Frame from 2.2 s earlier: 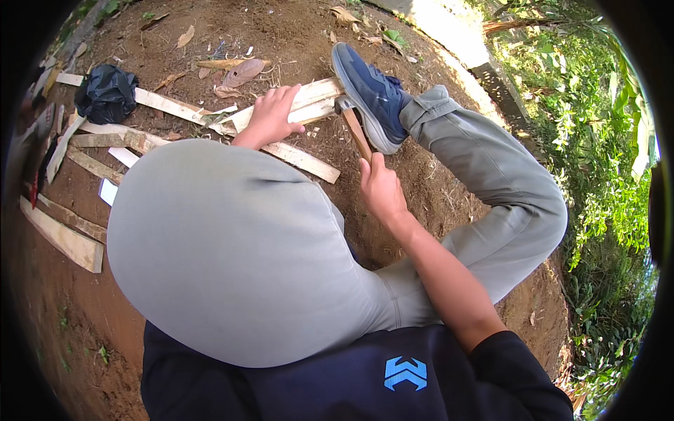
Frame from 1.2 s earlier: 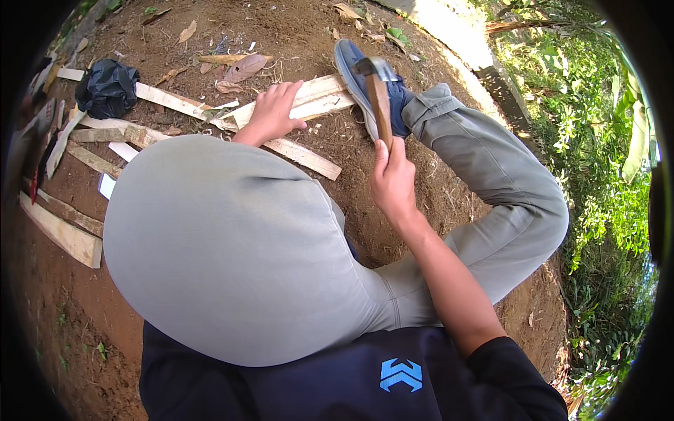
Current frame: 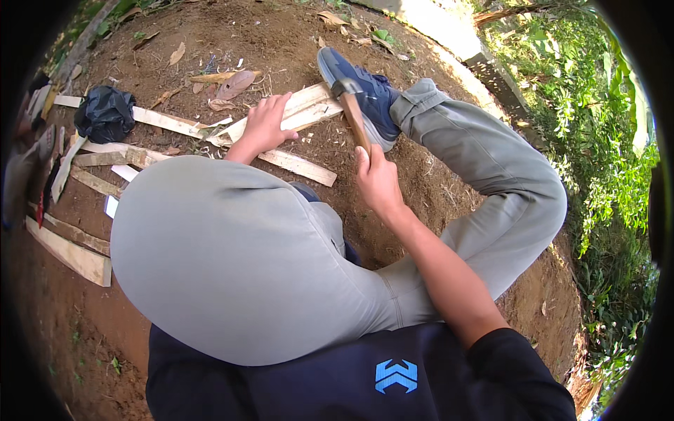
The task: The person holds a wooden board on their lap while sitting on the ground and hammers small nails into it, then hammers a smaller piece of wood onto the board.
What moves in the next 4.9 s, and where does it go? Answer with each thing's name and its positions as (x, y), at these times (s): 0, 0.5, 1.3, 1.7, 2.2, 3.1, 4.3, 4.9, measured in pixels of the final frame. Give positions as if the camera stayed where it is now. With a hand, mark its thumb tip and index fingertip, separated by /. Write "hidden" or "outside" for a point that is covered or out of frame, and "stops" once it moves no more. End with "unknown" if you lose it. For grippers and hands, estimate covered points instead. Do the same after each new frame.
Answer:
right hand: (363, 145)/(372, 150) (358, 150)/(368, 152) (357, 150)/(363, 155) (356, 157)/(363, 161) (355, 148)/(363, 153) stops

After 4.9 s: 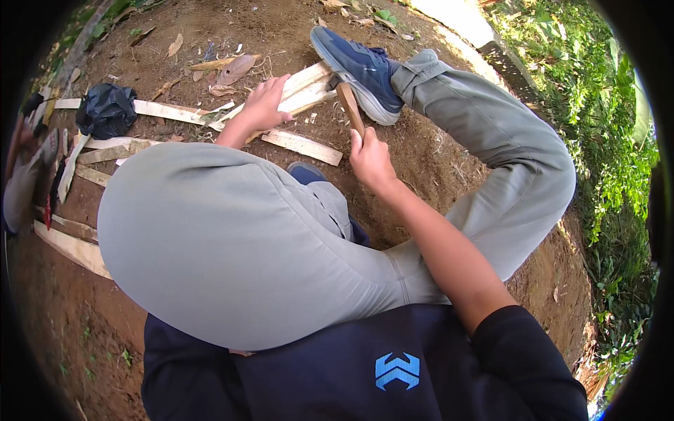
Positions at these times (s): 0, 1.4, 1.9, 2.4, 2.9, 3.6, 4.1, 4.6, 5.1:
claw hammer with wooden handle: (352, 111) (344, 95) (349, 111) (354, 100) (356, 93) (348, 112) (401, 93) (378, 144) (369, 157)
wide pale wooden board: (298, 102) (288, 102) (294, 105) (291, 101) (290, 102) (290, 105) (292, 101) (289, 98) (288, 86)
short narrow wood piece: (295, 82) (281, 83) (291, 85) (287, 82) (285, 82) (286, 84) (282, 79) (248, 89) (242, 97)
left hand: (287, 117)/(284, 75) (279, 119)/(277, 78) (284, 116)/(282, 75) (280, 123)/(279, 76) (279, 123)/(278, 76) (281, 122)/(281, 77) (268, 101)/(264, 80) (267, 117)/(252, 81) (267, 115)/(259, 79)
right hand: (359, 124)/(366, 132) (346, 127)/(355, 135) (354, 129)/(364, 136) (350, 130)/(360, 134) (354, 125)/(365, 134) (352, 133)/(362, 139) (407, 122)/(407, 147) (386, 165)/(393, 176) (378, 176)/(389, 183)

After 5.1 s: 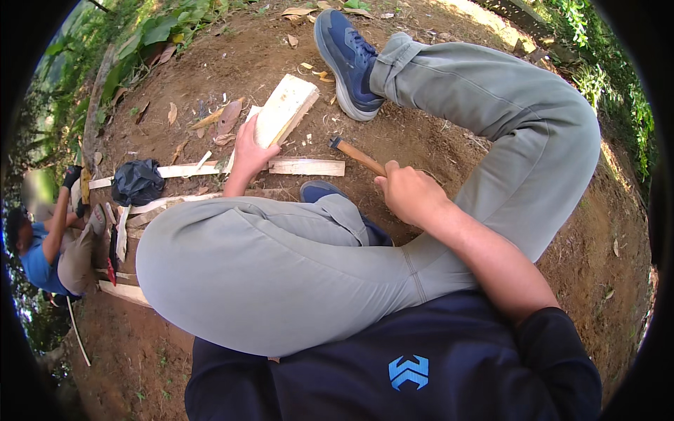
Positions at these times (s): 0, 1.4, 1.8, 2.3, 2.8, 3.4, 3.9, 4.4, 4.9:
claw hammer with wooden handle: (369, 162) (385, 148) stops
wide pale wooden board: (283, 113) (297, 118) (295, 119) (292, 120) (276, 126) (282, 123) (281, 121) (282, 128) (284, 129)
left hand: (274, 145)/(256, 115) (315, 158)/(283, 120) (312, 157)/(278, 121) (306, 159)/(264, 123) (276, 156)/(280, 137) (276, 158)/(284, 143) (283, 155)/(259, 124) (277, 163)/(257, 124) (281, 155)/(271, 111)
right hand: (380, 179)/(396, 181) (296, 131)/(295, 135) (295, 132)/(291, 137) (287, 141)/(299, 131) (281, 129)/(290, 120) (282, 130)/(295, 102) (290, 130)/(308, 109) (336, 129)/(335, 108) (314, 129)/(284, 106)

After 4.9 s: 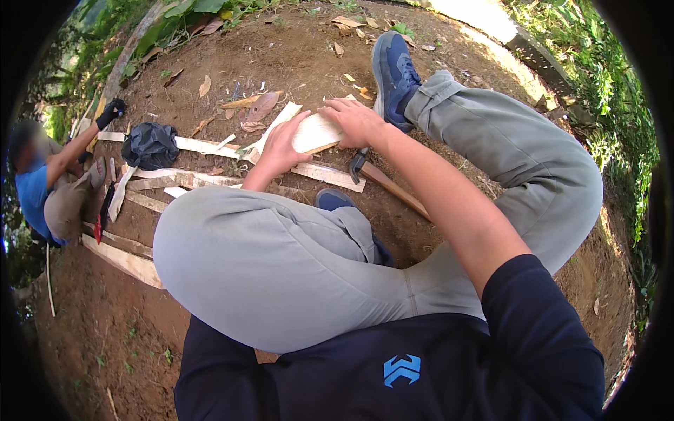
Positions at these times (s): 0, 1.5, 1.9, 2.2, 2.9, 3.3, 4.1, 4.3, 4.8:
wide pale wooden board: (317, 132) (299, 146) (308, 160) (306, 158) (311, 156) (315, 162) (380, 191) (395, 186) (403, 186)
left hand: (308, 156)/(309, 111) (265, 222)/(258, 212) (265, 239)/(258, 228) (261, 237)/(254, 227) (254, 231)/(247, 220) (248, 225)/(241, 214) (262, 231)/(257, 221) (267, 228)/(262, 218) (227, 251)/(219, 243)
right hand: (345, 139)/(323, 109) (332, 180)/(338, 141) (343, 186)/(341, 146) (341, 185)/(341, 146) (344, 185)/(347, 144) (346, 190)/(349, 149) (417, 222)/(411, 174) (420, 211)/(425, 179) (414, 194)/(414, 177)

